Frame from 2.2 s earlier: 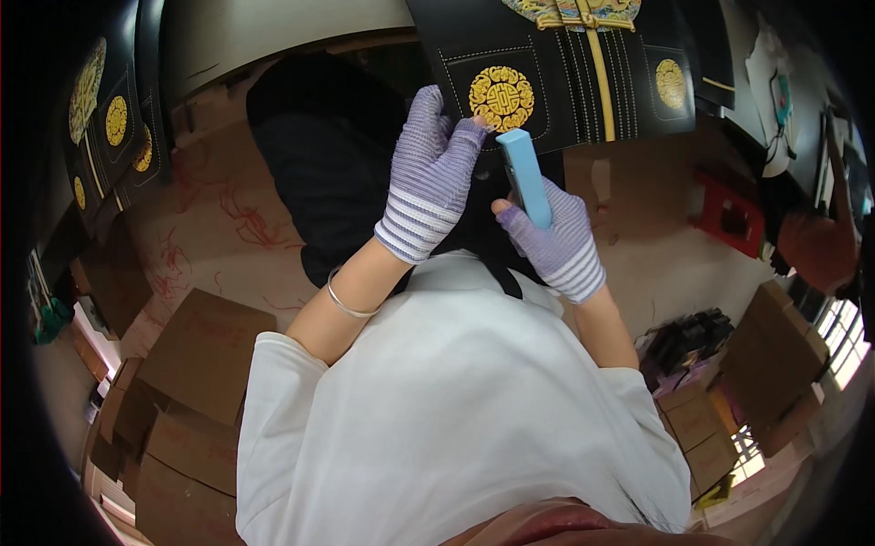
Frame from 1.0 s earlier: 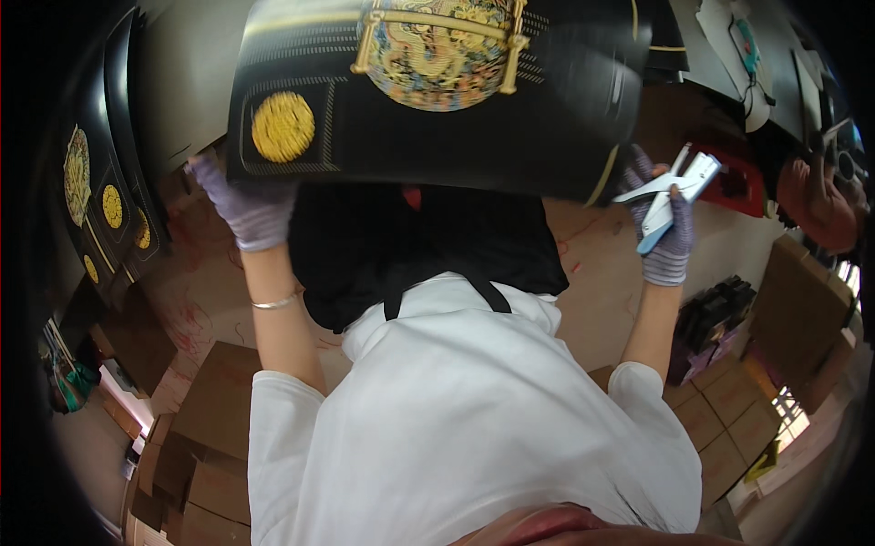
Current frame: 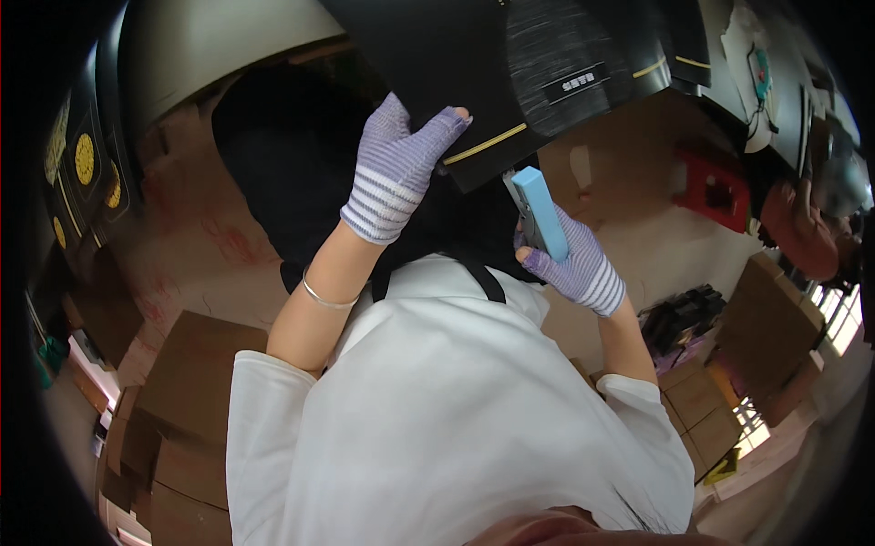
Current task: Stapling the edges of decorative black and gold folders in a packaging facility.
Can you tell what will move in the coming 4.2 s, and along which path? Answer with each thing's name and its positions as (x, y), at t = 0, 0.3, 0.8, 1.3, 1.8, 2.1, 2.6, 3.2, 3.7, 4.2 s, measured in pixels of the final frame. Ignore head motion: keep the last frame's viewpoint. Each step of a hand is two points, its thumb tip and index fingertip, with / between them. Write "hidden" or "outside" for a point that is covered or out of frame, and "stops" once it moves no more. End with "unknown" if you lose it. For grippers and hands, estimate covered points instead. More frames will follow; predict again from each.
light blue plier stapler: (537, 212) (519, 194) (643, 150) (667, 199) (622, 154) (615, 156) (609, 171) (548, 184) (622, 161) (677, 209)
black and gold decorative folder: (506, 48) (511, 50) (500, 37) outside (707, 55) stops
black and gold decorative folder: hidden hidden hidden hidden hidden (86, 112) hidden (575, 9) (563, 9) outside
left hand: (467, 113)/(456, 96) (478, 123)/(471, 101) (425, 130)/(421, 113) outside/(551, 10) (138, 175)/(117, 167) (100, 237)/(83, 266) (153, 179)/(160, 175) (501, 124)/(500, 119) (456, 125)/(457, 106) (409, 88)/(410, 77)
right hand: (511, 254)/(526, 231) (493, 234)/(515, 218) (615, 172)/(618, 177) (645, 200)/(641, 190) (595, 166)/(595, 155) (586, 170)/(586, 158) (584, 181)/(582, 172) (519, 219)/(526, 201) (593, 190)/(591, 173) (632, 237)/(628, 193)

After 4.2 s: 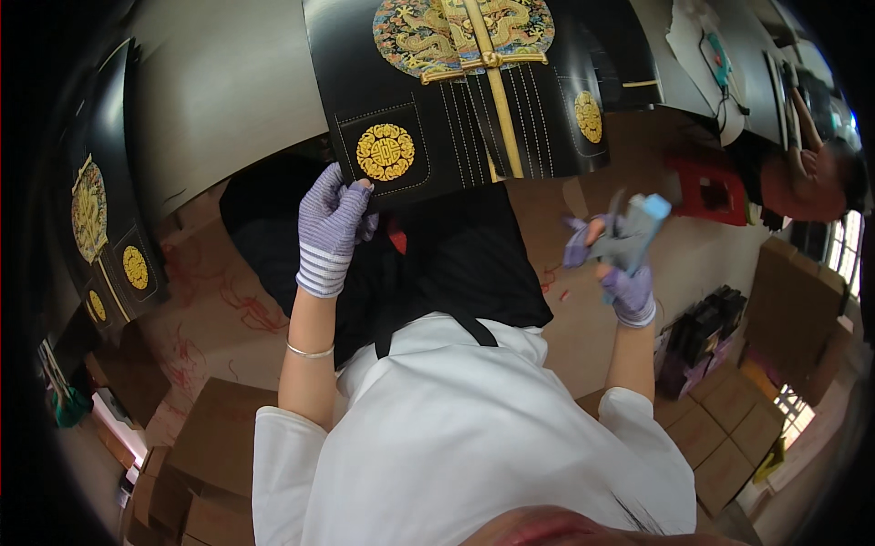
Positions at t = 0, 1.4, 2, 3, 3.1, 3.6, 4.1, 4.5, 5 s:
light blue plier stapler: (632, 238) (585, 218) (667, 246) (528, 233) (528, 234) (505, 215) (596, 168) (650, 209) (559, 234)
black and gold decorative folder: (465, 48) (456, 65) (467, 65) (475, 112) (473, 113) (474, 115) (429, 79) outside outside
left hand: (368, 181)/(369, 169) (486, 176)/(500, 186) (267, 115)/(309, 95) (456, 172)/(453, 175) (455, 172)/(453, 173) (454, 176)/(453, 178) (391, 196)/(391, 193) (487, 80)/(479, 92) (374, 149)/(396, 151)
right hand: (588, 277)/(583, 234) (556, 228)/(554, 216) (657, 242)/(647, 221) (507, 269)/(519, 249) (505, 269)/(518, 249) (485, 250)/(502, 244) (575, 188)/(582, 200) (624, 211)/(618, 204) (536, 247)/(536, 237)

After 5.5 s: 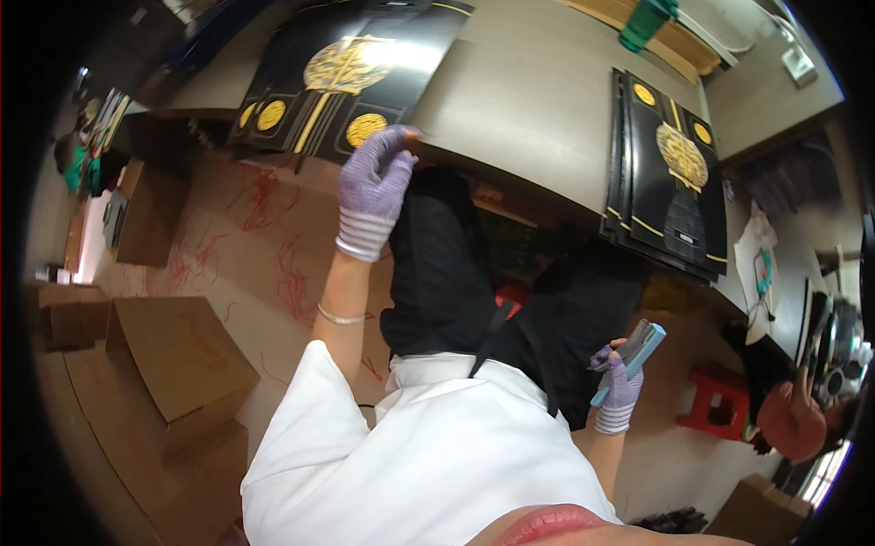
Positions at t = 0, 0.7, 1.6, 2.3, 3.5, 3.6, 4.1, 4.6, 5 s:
light blue plier stapler: (634, 354) (602, 349) (583, 340) (568, 295) (690, 345) (693, 351) (611, 322) (578, 311) (666, 295)
black and gold decorative folder: (346, 68) (352, 68) (607, 132) (599, 162) (580, 200) (605, 220) (617, 220) stops
left hand: (409, 155)/(413, 134) (372, 144)/(372, 129) (575, 196)/(567, 197) (538, 248)/(540, 253) (490, 243)/(499, 231) (480, 192)/(493, 204) (566, 280)/(563, 272) (570, 270)/(563, 262) (536, 259)/(533, 250)
right hand: (611, 354)/(616, 343) (576, 353)/(582, 342) (562, 356)/(567, 340) (547, 319)/(556, 307) (668, 344)/(671, 331) (683, 349)/(683, 336) (600, 337)/(584, 326) (558, 328)/(569, 335) (648, 306)/(647, 317)

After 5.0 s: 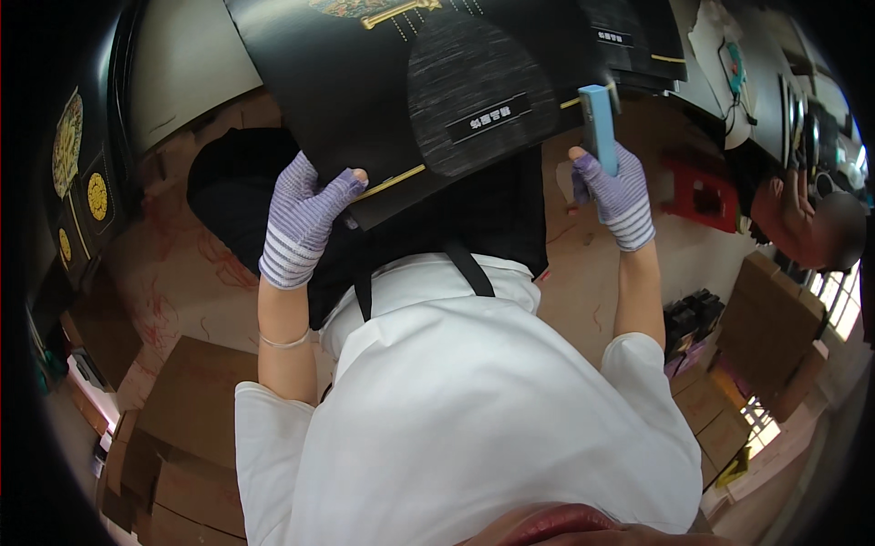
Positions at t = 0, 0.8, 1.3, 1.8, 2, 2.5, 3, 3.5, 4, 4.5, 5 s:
light blue plier stapler: (599, 128) (596, 190) (569, 170) (559, 182) (554, 189) (481, 179) (519, 160) (552, 158) (652, 191) (696, 183) (527, 185)
black and gold decorative folder: (424, 68) (661, 43) stops
black and gold decorative folder: (72, 146) (72, 146) (73, 144) outside outside (477, 9) (498, 15) (437, 26) (474, 34) (461, 22) (467, 51)
left hand: (361, 170)/(358, 154) (174, 81)/(141, 70) (111, 204)/(99, 178) (567, 106)/(562, 54) (312, 103)/(294, 96) (422, 150)/(425, 140) (422, 152)/(426, 140) (429, 149)/(451, 121) (208, 154)/(291, 89) (381, 87)/(399, 83) (431, 119)/(423, 110)
right hand: (573, 153)/(579, 163) (576, 202)/(572, 195) (540, 187)/(539, 175) (524, 208)/(525, 193) (527, 205)/(530, 194) (453, 219)/(465, 196) (493, 188)/(501, 175) (521, 181)/(525, 177) (651, 188)/(629, 168) (671, 174)/(667, 156) (498, 217)/(507, 199)

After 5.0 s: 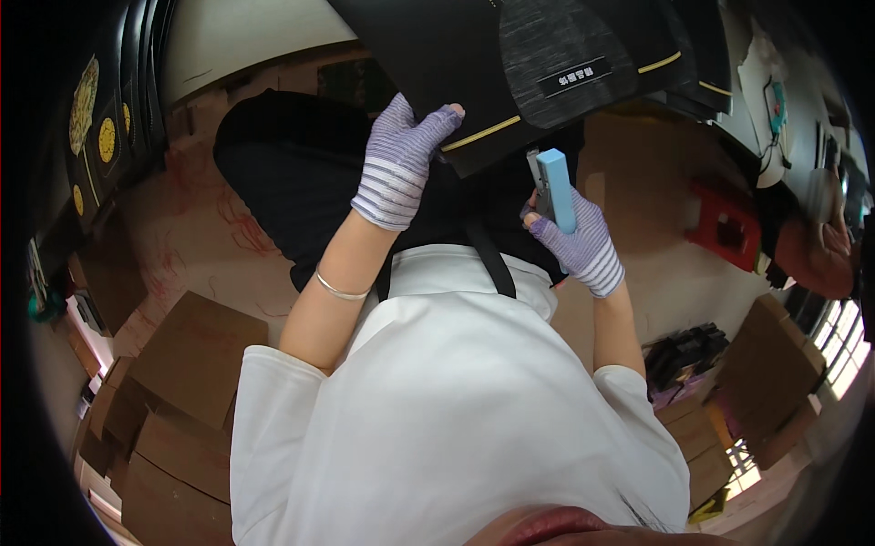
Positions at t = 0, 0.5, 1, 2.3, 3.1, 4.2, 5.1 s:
light blue plier stapler: (554, 190) (511, 175) (679, 151) (559, 179) (539, 184) (538, 169) (706, 197)
black and gold decorative folder: (506, 41) (485, 21) outside (718, 70) stops
black and gold decorative folder: (87, 109) (87, 109) (87, 109) (120, 126) (145, 35) (597, 36) (560, 45)
left hand: (460, 108)/(453, 97) (443, 121)/(433, 113) (466, 80)/(465, 52) (97, 187)/(90, 212) (144, 177)/(140, 158) (507, 122)/(503, 100) (453, 89)/(463, 87)
right hand: (520, 219)/(532, 201) (501, 198)/(525, 188) (652, 158)/(648, 162) (535, 214)/(543, 172) (530, 218)/(543, 177) (510, 201)/(527, 195) (692, 217)/(677, 170)

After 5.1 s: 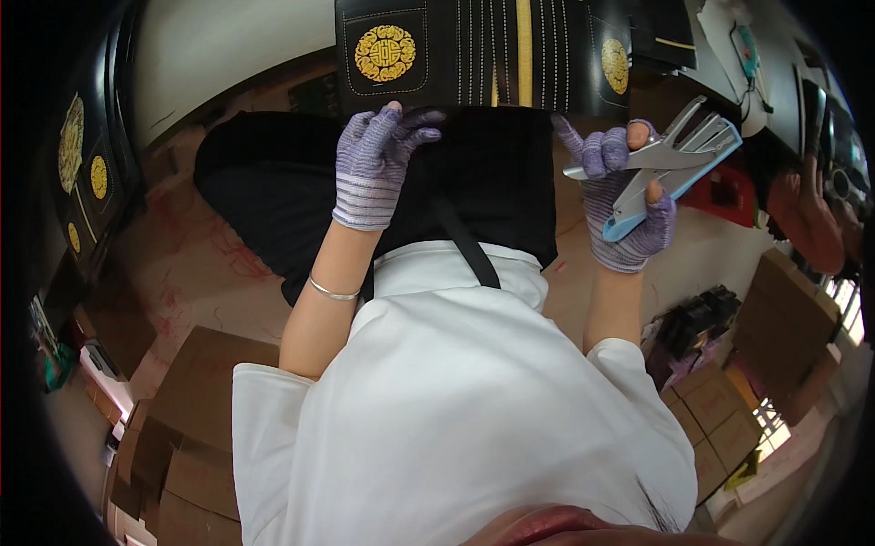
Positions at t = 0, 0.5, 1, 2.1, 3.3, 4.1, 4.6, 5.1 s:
light blue plier stapler: (670, 167) (654, 158) (671, 190) (672, 202) (492, 177) (653, 155) (582, 158) (585, 144)
black and gold decorative folder: (485, 34) (472, 37) (474, 36) (487, 30) (497, 50) outside outside outside
left hand: (386, 103)/(397, 99) (371, 102)/(381, 102) (405, 110)/(446, 96) (308, 64)/(332, 58) (430, 98)/(435, 98) outside (135, 146)/(84, 158) (137, 166)/(103, 171)
right hand: (655, 192)/(634, 142) (656, 185)/(638, 139) (649, 202)/(636, 164) (661, 195)/(653, 170) (466, 214)/(485, 198) (624, 158)/(617, 155) (562, 171)/(562, 165) (556, 161)/(558, 149)

